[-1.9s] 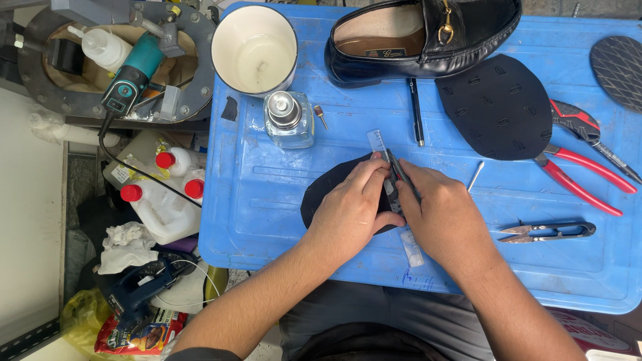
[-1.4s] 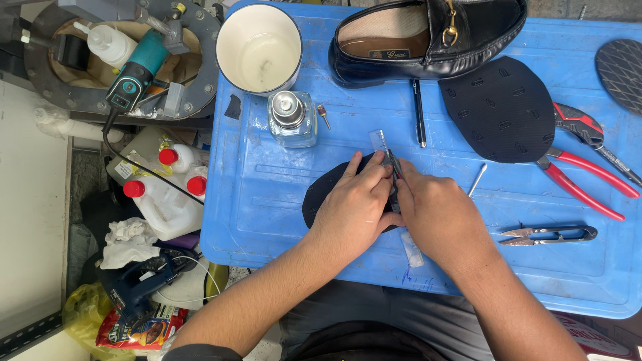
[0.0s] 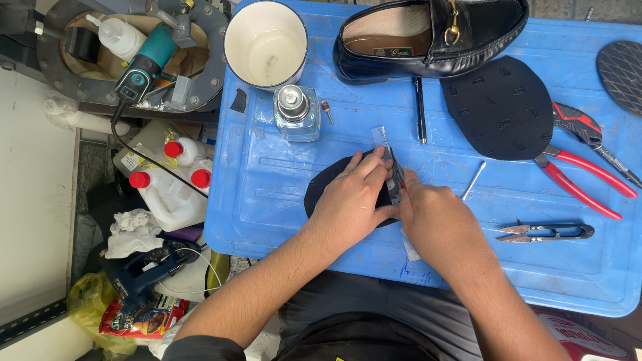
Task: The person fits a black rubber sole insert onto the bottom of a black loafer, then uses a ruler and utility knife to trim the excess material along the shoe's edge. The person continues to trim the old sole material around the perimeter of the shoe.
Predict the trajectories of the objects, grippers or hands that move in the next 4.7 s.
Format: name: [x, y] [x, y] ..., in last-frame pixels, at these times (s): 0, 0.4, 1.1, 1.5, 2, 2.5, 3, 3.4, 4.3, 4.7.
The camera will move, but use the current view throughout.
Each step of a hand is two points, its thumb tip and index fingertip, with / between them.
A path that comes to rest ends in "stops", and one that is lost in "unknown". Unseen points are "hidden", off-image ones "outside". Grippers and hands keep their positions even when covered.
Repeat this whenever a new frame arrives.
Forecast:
red and grey utility knife: [402, 187] [405, 194] [407, 213] [409, 215] [411, 221] [414, 229] [416, 234] [415, 238] [405, 173] [403, 170]
right hand: [404, 193]/[410, 176] [406, 204]/[411, 186] [406, 222]/[414, 198] [408, 226]/[415, 202] [412, 235]/[416, 208] [415, 246]/[418, 217] [418, 255]/[420, 224] [419, 262]/[423, 230] [405, 178]/[406, 159] [403, 175]/[404, 159]

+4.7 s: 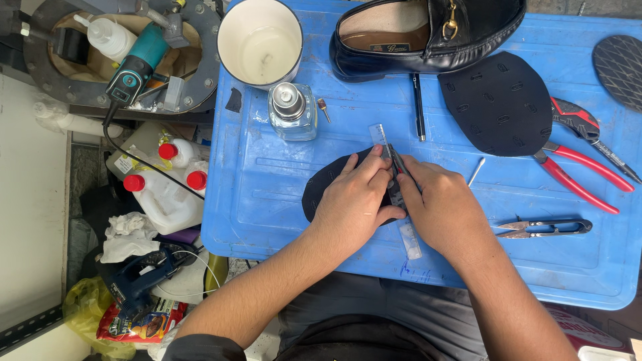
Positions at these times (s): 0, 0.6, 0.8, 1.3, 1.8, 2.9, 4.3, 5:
black rubber half-sole insert: [346, 190] [346, 192] [346, 192] [347, 191] [347, 190] [370, 195] [438, 245] [441, 260]
metal ruler: [395, 192] [396, 194] [395, 194] [394, 193] [394, 191] [361, 207] [340, 179] [340, 179]
red and grey utility knife: [404, 171] [400, 178] [403, 189] [413, 223] [420, 246] [428, 211] [528, 247] [513, 234]
left hand: [403, 219]/[385, 173] [401, 217]/[384, 171] [399, 216]/[387, 167] [402, 218]/[386, 170] [403, 217]/[387, 168] [380, 221]/[370, 152] [409, 214]/[425, 195] [431, 248]/[453, 218]
right hand: [404, 176]/[405, 160] [401, 187]/[407, 178] [404, 196]/[408, 187] [413, 236]/[420, 212] [422, 266]/[427, 237] [419, 213]/[427, 206] [481, 240]/[477, 237] [475, 231]/[475, 229]

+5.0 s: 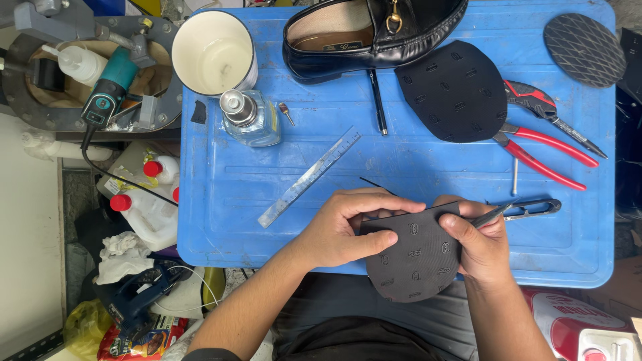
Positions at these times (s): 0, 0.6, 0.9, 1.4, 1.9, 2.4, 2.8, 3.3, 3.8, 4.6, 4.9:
black rubber half-sole insert: [412, 252] [404, 221] [433, 225] [474, 246] [438, 208] [445, 206] [441, 204] [467, 194] [451, 197] stops
red and grey utility knife: [483, 220] [487, 210] [499, 221] [566, 232] [487, 173] [486, 164] [550, 185] [553, 214] [549, 222] [539, 214] [530, 216]
black leather loafer: [373, 36] [373, 36] [381, 40] [370, 185] [384, 195] [386, 201] [385, 200] [392, 201] [387, 200] stops
left hand: [396, 240]/[415, 209] [353, 166]/[344, 147] [380, 68]/[368, 52] [374, 190]/[347, 153] [363, 203]/[359, 162] [399, 206]/[396, 172] [408, 190]/[387, 169] [409, 190]/[388, 170] [389, 170]/[390, 162] [403, 198]/[392, 156] [397, 195]/[380, 171]
right hand: [448, 221]/[447, 219] [453, 209]/[449, 196] [479, 214]/[474, 198] [500, 216]/[523, 199] [437, 181]/[449, 160] [435, 174]/[453, 152] [499, 169]/[512, 151] [526, 190]/[529, 178] [522, 195]/[517, 184] [501, 193]/[511, 171] [487, 197]/[510, 168]

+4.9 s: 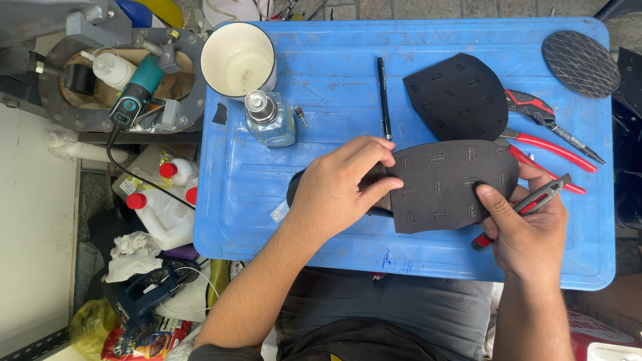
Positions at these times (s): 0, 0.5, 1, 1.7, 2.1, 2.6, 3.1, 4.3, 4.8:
black rubber half-sole insert: [450, 185] [432, 179] [426, 180] [424, 180] [424, 177] [420, 176] [417, 175] [425, 170] [420, 169]
red and grey utility knife: [526, 209] [507, 193] [434, 142] [435, 141] [427, 143] [429, 145] [424, 151] [425, 179] [425, 191]
left hand: [402, 183]/[386, 161] [398, 184]/[389, 157] [394, 186]/[372, 180] [395, 184]/[379, 176] [395, 187]/[375, 190] [394, 206]/[375, 210] [400, 208]/[393, 192] [379, 206]/[383, 176] [377, 204]/[382, 174]
right hand: [485, 191]/[506, 165] [453, 173]/[464, 159] [399, 165]/[403, 147] [394, 165]/[404, 150] [391, 167]/[407, 147] [393, 168]/[410, 147] [391, 167]/[403, 148] [396, 204]/[401, 164] [396, 204]/[397, 173]

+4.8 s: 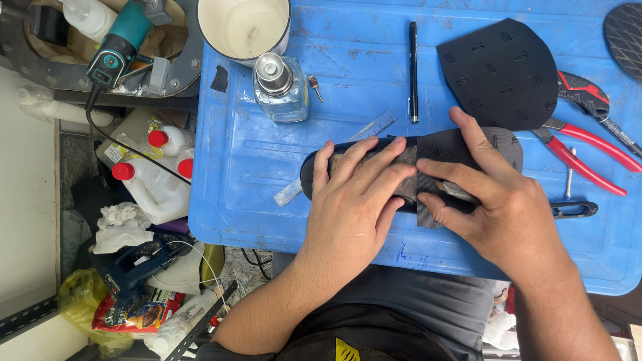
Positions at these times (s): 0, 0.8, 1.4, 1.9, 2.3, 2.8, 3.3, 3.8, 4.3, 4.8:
black rubber half-sole insert: [466, 174] [477, 161] [500, 161] [514, 173] stops
red and grey utility knife: [457, 192] [451, 224] [517, 255] [442, 225] [432, 228] [429, 227] [428, 230] [426, 226] [426, 235] [441, 216]
left hand: [398, 202]/[408, 169] [385, 199]/[419, 183] [395, 194]/[407, 170] [402, 199]/[409, 174] [404, 200]/[406, 174] [405, 199]/[407, 174] [405, 198]/[407, 175] [403, 196]/[406, 175] [405, 195]/[406, 173] [405, 201]/[408, 176]
right hand: [421, 203]/[426, 168] [420, 218]/[437, 189] [469, 236]/[492, 206] [436, 239]/[445, 216] [421, 232]/[434, 214] [417, 231]/[430, 212] [417, 233]/[428, 220] [417, 227]/[426, 217] [418, 239]/[426, 225] [438, 230]/[440, 205]

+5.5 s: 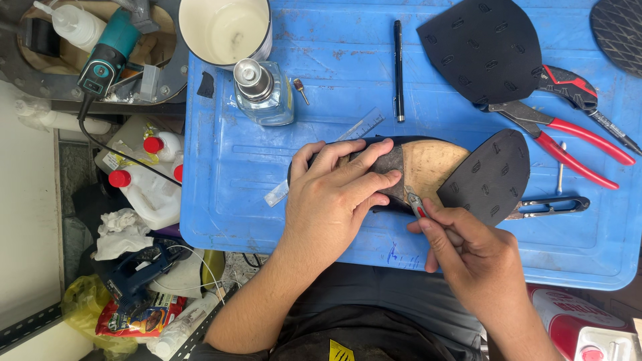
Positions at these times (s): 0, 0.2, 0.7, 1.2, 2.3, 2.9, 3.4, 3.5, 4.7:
red and grey utility knife: [427, 219] [427, 222] [427, 229] [418, 234] [415, 234] [414, 233] [431, 230] [426, 231] [419, 226]
right hand: [423, 228]/[421, 207] [422, 234]/[420, 214] [423, 239]/[427, 221] [407, 235]/[422, 225] [406, 236]/[421, 228] [405, 236]/[419, 229] [423, 237]/[439, 223] [423, 240]/[435, 222] [418, 243]/[429, 224]

